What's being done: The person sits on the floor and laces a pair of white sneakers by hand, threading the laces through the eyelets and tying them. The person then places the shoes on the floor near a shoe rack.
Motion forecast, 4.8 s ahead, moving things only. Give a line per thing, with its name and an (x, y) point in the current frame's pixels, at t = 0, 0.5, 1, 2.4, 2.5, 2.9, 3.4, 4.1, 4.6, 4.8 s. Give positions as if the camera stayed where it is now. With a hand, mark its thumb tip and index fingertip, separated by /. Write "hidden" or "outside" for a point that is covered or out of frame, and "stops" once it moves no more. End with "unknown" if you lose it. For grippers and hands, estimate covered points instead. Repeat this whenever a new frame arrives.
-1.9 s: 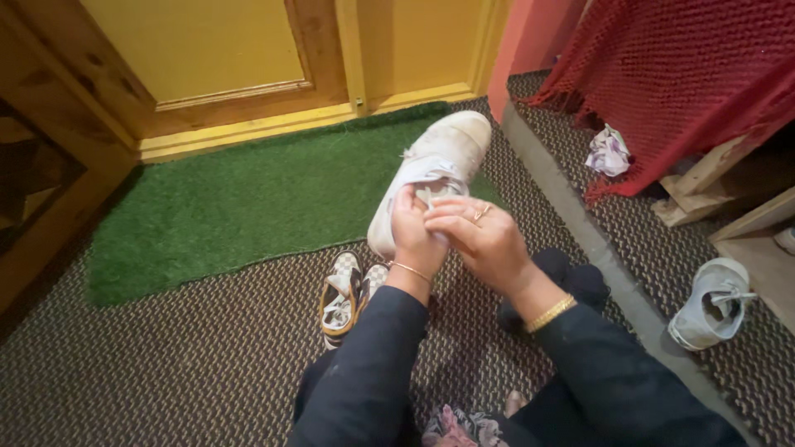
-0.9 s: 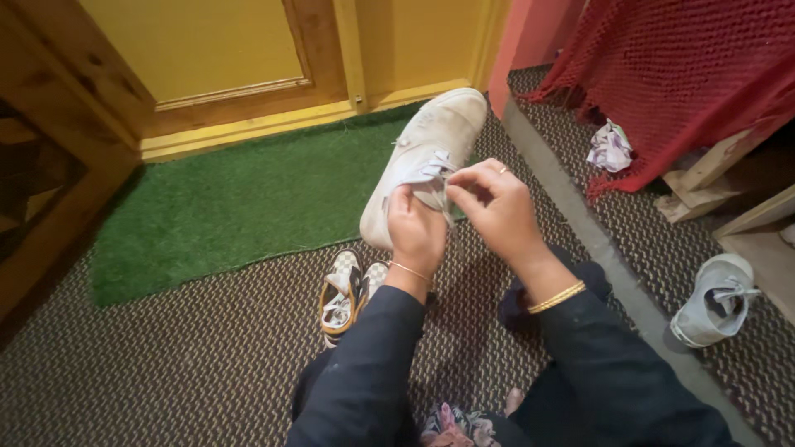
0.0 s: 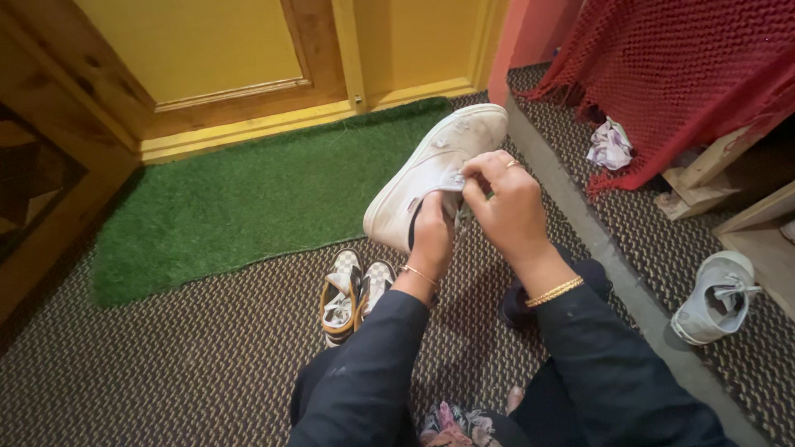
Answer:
white canvas sneaker: (432, 169) (440, 184) (442, 185) (431, 156) (433, 155) (417, 147) (438, 159) (435, 167) (432, 167) (428, 158)
white shoelace: (460, 181) (473, 191) (478, 195) (446, 175) (447, 173) (434, 174) (459, 174) (458, 184) (449, 172) (440, 174)
left hand: (437, 191)/(458, 185) (451, 192)/(475, 192) (456, 198)/(475, 206) (434, 189)/(438, 178) (433, 188)/(439, 178) (427, 187)/(415, 170) (434, 189)/(450, 181) (435, 192)/(455, 188) (433, 188)/(444, 179) (420, 183)/(433, 176)
right hand: (469, 179)/(468, 170) (482, 193)/(478, 187) (492, 197)/(487, 192) (452, 199)/(457, 185) (450, 200)/(456, 185) (447, 210)/(455, 204) (463, 184)/(467, 176) (468, 192)/(467, 180) (452, 198)/(443, 178) (447, 197)/(451, 185)

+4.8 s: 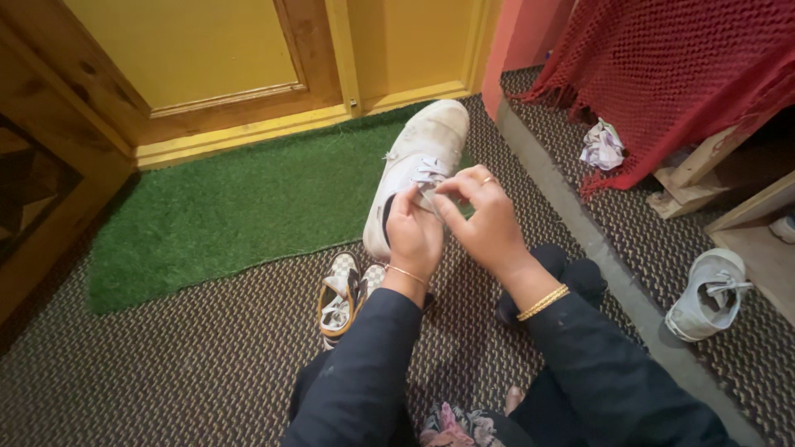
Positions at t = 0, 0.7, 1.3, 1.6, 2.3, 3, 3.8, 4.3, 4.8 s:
white canvas sneaker: (419, 163) (410, 153) (416, 151) (416, 152) (412, 153) (402, 147) (400, 152) (405, 149) (415, 156)
white shoelace: (430, 178) (421, 180) (430, 182) (430, 183) (424, 184) (415, 186) (430, 184) (429, 188) (455, 207)
left hand: (412, 187)/(424, 180) (401, 180)/(412, 170) (408, 177)/(420, 165) (414, 180)/(422, 171) (410, 180)/(416, 174) (391, 178)/(398, 169) (415, 178)/(420, 177) (416, 178)/(411, 163) (414, 171)/(416, 158)
right hand: (437, 201)/(441, 189) (437, 210)/(447, 207) (447, 199)/(447, 194) (448, 194)/(442, 203) (438, 206)/(442, 199) (440, 208)/(427, 225) (462, 209)/(468, 202) (443, 214)/(435, 229) (496, 252)/(492, 265)

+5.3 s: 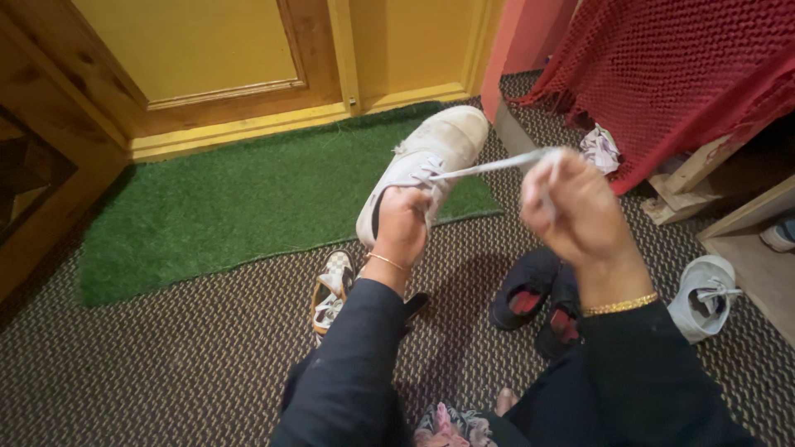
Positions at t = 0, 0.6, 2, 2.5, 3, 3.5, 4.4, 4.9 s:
white canvas sneaker: (424, 161) (463, 180) (442, 178) (434, 169) (374, 143) (393, 144) (415, 151) (406, 164)
white shoelace: (478, 169) (462, 207) (453, 194) (452, 181) (422, 190) (407, 164) (439, 192) (441, 171)
left hand: (426, 193)/(423, 189) (462, 226)/(475, 194) (423, 172)/(454, 165) (402, 165)/(436, 151) (314, 159)/(359, 126) (363, 163)/(387, 140) (414, 177)/(429, 171) (431, 187)/(450, 184)
right hand: (552, 178)/(538, 181) (469, 210)/(467, 202) (460, 224)/(466, 215) (457, 213)/(464, 208) (494, 231)/(502, 229) (460, 208)/(461, 197) (454, 189)/(451, 196) (443, 198)/(448, 183)

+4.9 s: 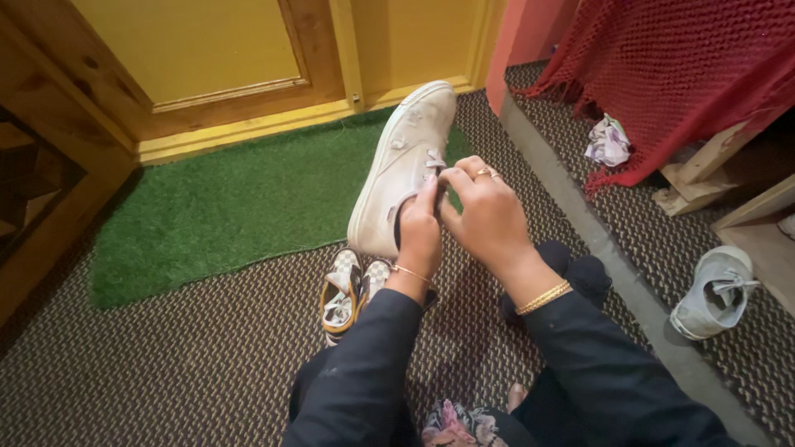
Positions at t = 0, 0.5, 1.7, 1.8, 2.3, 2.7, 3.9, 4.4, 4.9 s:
white canvas sneaker: (402, 161) (400, 164) (399, 155) (399, 155) (405, 151) (396, 154) (403, 151) (406, 148) (409, 146)
white shoelace: (437, 168) (434, 171) (422, 175) (421, 176) (424, 179) (427, 184) (432, 178) (435, 190) (429, 167)
left hand: (428, 183)/(447, 180) (423, 181)/(443, 180) (419, 179)/(413, 168) (419, 179)/(410, 165) (384, 177)/(404, 162) (394, 178)/(407, 167) (378, 173)/(414, 146) (387, 175)/(408, 155) (381, 174)/(414, 149)
right hand: (439, 194)/(444, 179) (443, 191)/(449, 182) (439, 195)/(440, 190) (437, 199)/(438, 197) (443, 199)/(442, 201) (445, 205)/(447, 202) (444, 192)/(442, 178) (462, 208)/(450, 197) (428, 203)/(451, 186)

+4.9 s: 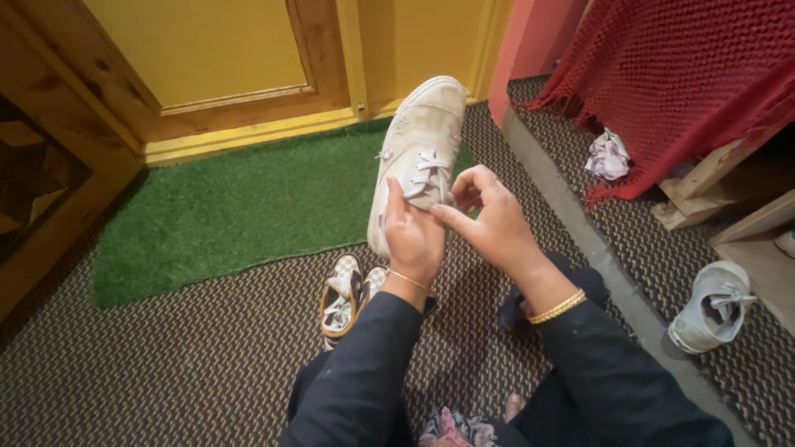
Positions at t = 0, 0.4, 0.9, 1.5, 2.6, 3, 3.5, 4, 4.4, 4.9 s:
white canvas sneaker: (417, 154) (416, 155) (418, 154) (414, 166) (419, 158) (363, 154) (387, 151) (412, 161) stops
white shoelace: (437, 175) (437, 175) (440, 182) (444, 178) (462, 188) (463, 176) (450, 196) (454, 182) (441, 188) (440, 186)
left hand: (389, 181)/(423, 157) (388, 180)/(420, 156) (391, 180)/(421, 159) (408, 188)/(438, 172) (417, 185)/(443, 176) (372, 173)/(389, 163) (379, 181)/(385, 163) (421, 193)/(414, 173) (423, 191)/(418, 176) (431, 192)/(428, 179)
right hand: (436, 211)/(458, 194) (440, 207)/(455, 191) (455, 201)/(463, 183) (457, 197)/(458, 185) (503, 201)/(492, 222) (555, 180)/(560, 208) (530, 207)/(524, 225) (512, 163)/(498, 164) (453, 193)/(453, 185) (449, 195)/(455, 189)

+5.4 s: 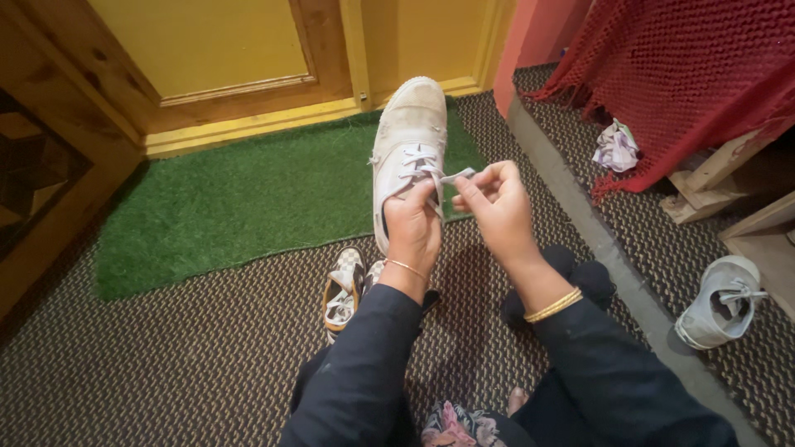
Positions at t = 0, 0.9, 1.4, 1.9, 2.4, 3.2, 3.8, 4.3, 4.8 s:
white canvas sneaker: (410, 151) (413, 153) (371, 141) (422, 147) (419, 153) (406, 150) (401, 164) (417, 153) (416, 154)
white shoelace: (441, 176) (433, 175) (399, 178) (451, 189) (447, 175) (429, 178) (430, 193) (438, 180) (438, 181)
left hand: (428, 180)/(422, 165) (432, 193)/(442, 188) (384, 173)/(387, 162) (442, 190)/(451, 179) (441, 184)/(451, 175) (429, 193)/(429, 174) (406, 183)/(422, 168) (388, 176)/(430, 156) (416, 175)/(447, 170)
right hand: (459, 179)/(470, 177) (433, 225)/(427, 214) (443, 224)/(434, 225) (462, 183)/(463, 181) (462, 189)/(463, 186) (445, 200)/(449, 191) (446, 219)/(448, 217) (456, 203)/(447, 194) (452, 202)/(449, 184)

